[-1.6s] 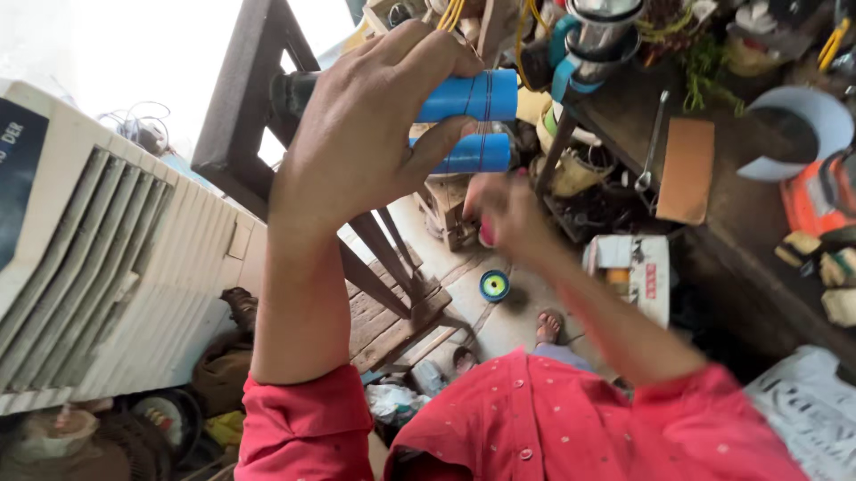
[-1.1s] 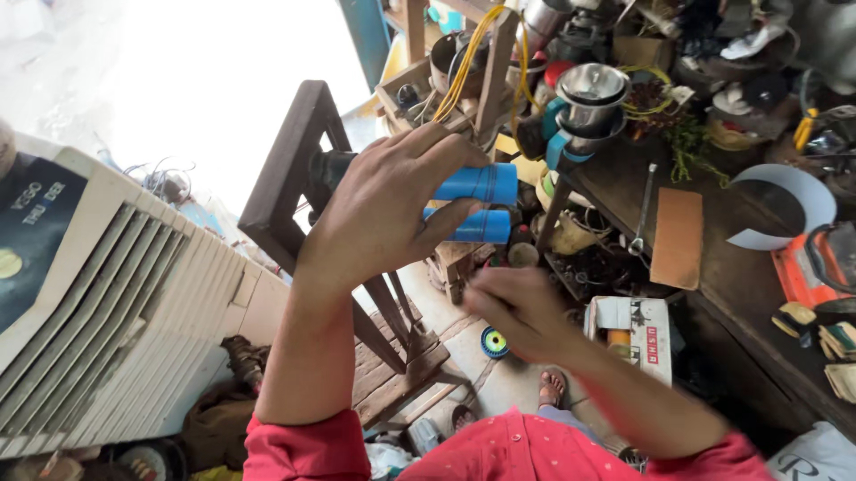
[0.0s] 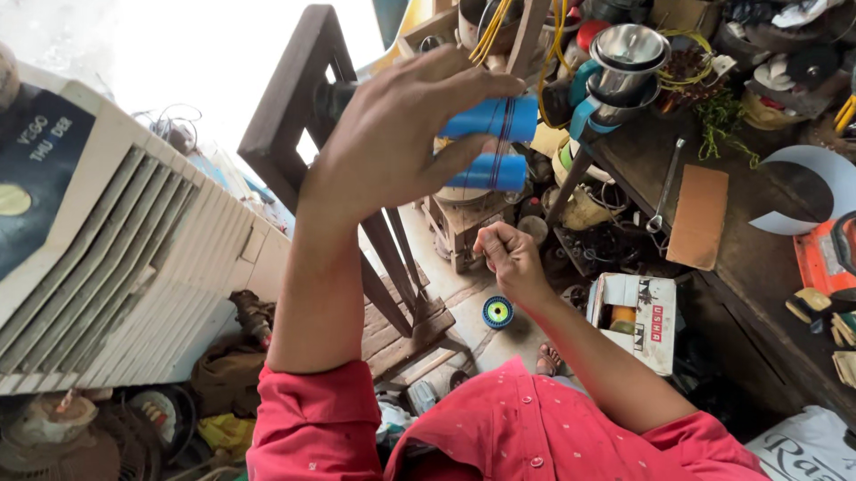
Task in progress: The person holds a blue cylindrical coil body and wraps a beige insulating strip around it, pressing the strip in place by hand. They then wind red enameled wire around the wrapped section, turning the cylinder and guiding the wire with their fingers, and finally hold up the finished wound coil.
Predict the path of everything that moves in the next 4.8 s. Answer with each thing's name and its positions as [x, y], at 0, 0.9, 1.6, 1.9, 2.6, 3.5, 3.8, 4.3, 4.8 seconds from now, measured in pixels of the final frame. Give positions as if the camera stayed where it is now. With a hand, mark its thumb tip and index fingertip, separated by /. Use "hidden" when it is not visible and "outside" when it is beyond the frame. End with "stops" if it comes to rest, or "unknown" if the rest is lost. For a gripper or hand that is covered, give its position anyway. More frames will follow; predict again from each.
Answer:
red enameled wire: [504, 135] [526, 138] [533, 143] [550, 178] [537, 171] [543, 165] [554, 175] [556, 176] [568, 179]
left hand: [487, 145]/[506, 84] [503, 155]/[505, 105] [512, 160]/[513, 108] [538, 190]/[548, 131] [529, 184]/[533, 131] [519, 174]/[527, 122] [520, 187]/[529, 131] [522, 195]/[528, 137] [533, 198]/[542, 141]
right hand: [486, 235]/[484, 257] [521, 198]/[506, 209] [500, 240]/[502, 254] [578, 141]/[577, 160] [512, 237]/[510, 236] [517, 216]/[519, 226] [552, 176]/[553, 161] [519, 245]/[529, 237] [567, 239]/[568, 233]

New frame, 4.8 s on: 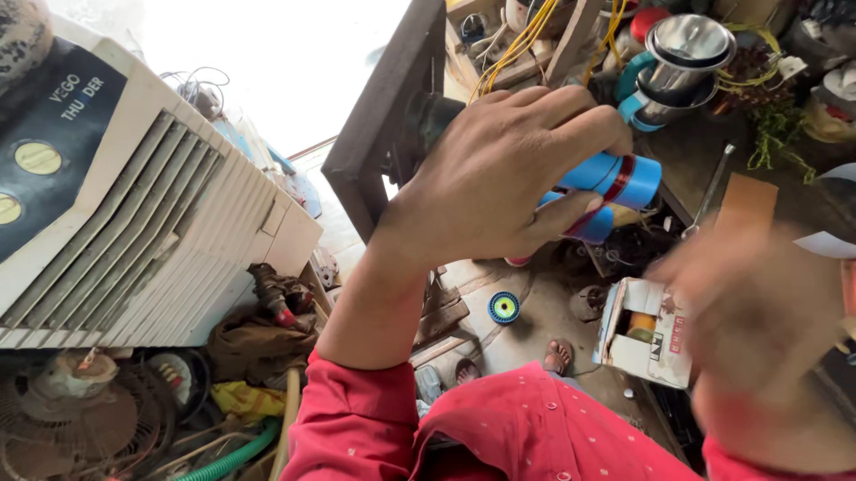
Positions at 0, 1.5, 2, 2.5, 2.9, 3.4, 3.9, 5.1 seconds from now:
red enameled wire: [617, 184] [598, 177] [594, 190] [587, 187] [592, 192] [581, 190] [586, 200] [592, 228]
left hand: [588, 209]/[609, 149] [583, 206]/[603, 134] [586, 196]/[604, 144] [588, 202]/[602, 136] [589, 221]/[606, 147] [589, 221]/[606, 146] [583, 229]/[599, 161] [597, 242]/[611, 190]
right hand: [609, 249]/[610, 242] [599, 286]/[593, 279] [606, 179]/[596, 201] [590, 197]/[584, 202] [581, 207]/[574, 210] [572, 255]/[570, 260] [621, 210]/[611, 219] [623, 195]/[619, 203]

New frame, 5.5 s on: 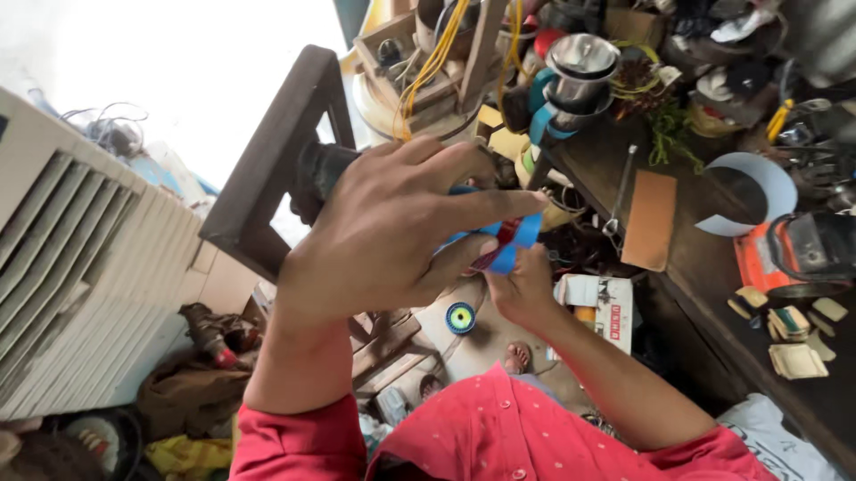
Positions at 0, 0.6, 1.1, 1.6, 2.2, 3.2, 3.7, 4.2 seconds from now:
red enameled wire: [503, 237] [494, 232] [505, 202] [508, 201] [522, 214] [522, 216] [515, 229] [504, 224]
left hand: [490, 242]/[532, 195] [482, 251]/[521, 198] [485, 220]/[522, 158] [489, 224]/[481, 163] [496, 246]/[498, 189] [493, 241]/[504, 186] [492, 246]/[503, 197] [491, 262]/[485, 191]
right hand: [480, 251]/[472, 259] [504, 251]/[515, 242] [490, 308]/[495, 305] [526, 207]/[525, 218] [496, 234]/[498, 234] [511, 261]/[510, 262] [542, 205]/[535, 215] [504, 216]/[498, 222]

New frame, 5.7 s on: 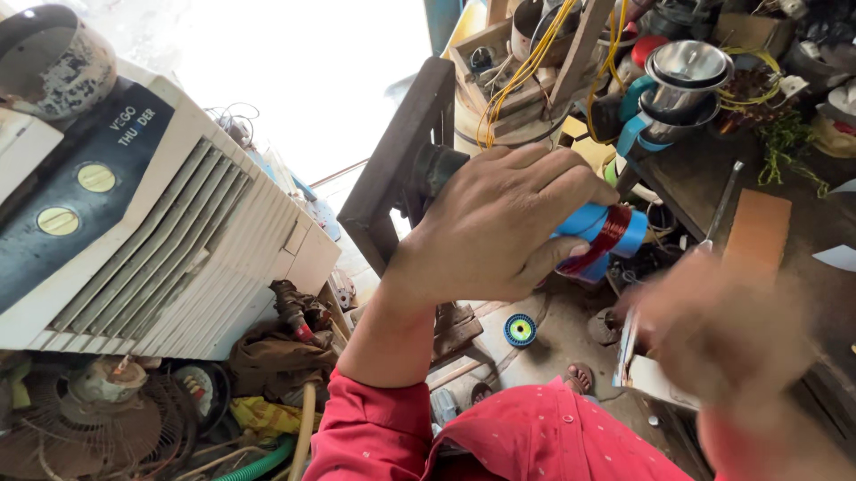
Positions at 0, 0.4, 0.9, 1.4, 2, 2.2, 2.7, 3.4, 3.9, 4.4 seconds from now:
red enameled wire: [607, 235] [599, 223] [603, 224] [594, 236] [614, 221] [620, 228] [601, 238] [579, 236] [578, 238] [588, 230]
left hand: [592, 255]/[594, 203] [587, 242]/[593, 186] [576, 243]/[579, 189] [584, 242]/[583, 193] [589, 244]/[597, 183] [577, 252]/[602, 193] [572, 254]/[588, 199] [585, 261]/[570, 194] [568, 267]/[568, 205] [570, 248]/[578, 193]
right hand: [584, 267]/[585, 269] [580, 294]/[581, 299] [654, 239]/[649, 246] [610, 208]/[613, 210] [549, 282]/[563, 278] [646, 250]/[640, 256] [624, 227]/[622, 221] [548, 324]/[552, 328] [561, 302]/[564, 305] [586, 290]/[590, 301]

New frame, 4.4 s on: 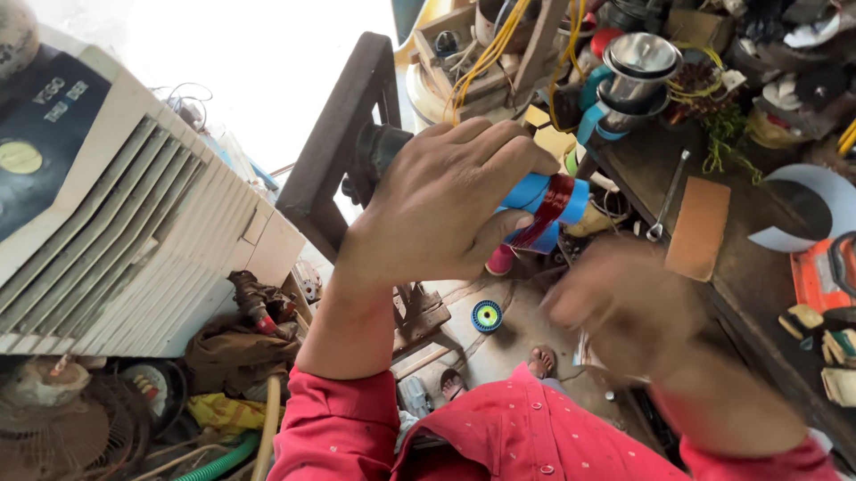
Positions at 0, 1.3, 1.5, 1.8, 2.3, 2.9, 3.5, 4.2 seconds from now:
red enameled wire: [550, 208] [496, 125] [501, 121] [494, 70] [501, 50] [522, 79] [525, 72] [522, 101]
left hand: [532, 222]/[539, 167] [521, 116]/[515, 56] [524, 104]/[518, 44] [510, 47]/[496, 10] [517, 40]/[495, 3] [544, 57]/[522, 24] [547, 62]/[515, 22] [529, 117]/[519, 39]
right hand: [548, 267]/[552, 277] [512, 173]/[534, 119] [491, 165]/[512, 114] [485, 117]/[519, 91] [486, 88]/[500, 75] [530, 94]/[531, 88] [490, 93]/[539, 84] [638, 90]/[631, 91]

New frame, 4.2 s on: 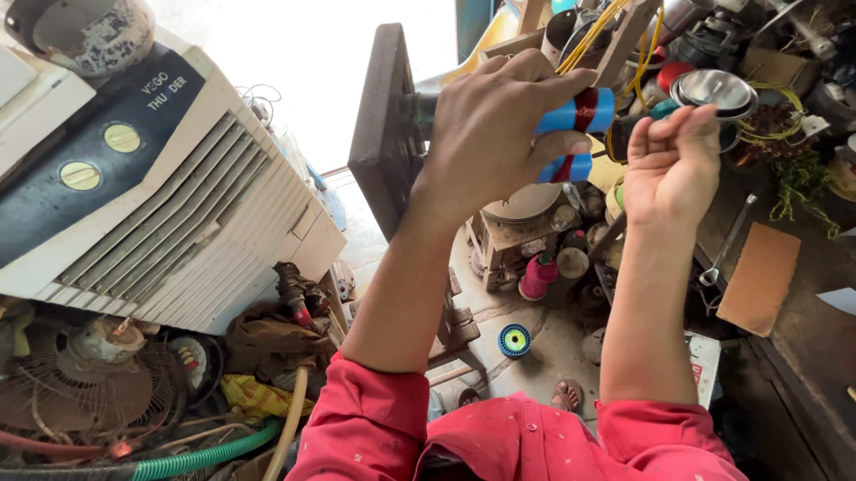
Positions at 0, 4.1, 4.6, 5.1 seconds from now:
red enameled wire: [579, 128] hidden hidden [636, 190]
beige insulating strip: hidden outside outside [775, 267]
right hand: [706, 128]/[698, 127] outside outside [837, 253]/[804, 236]

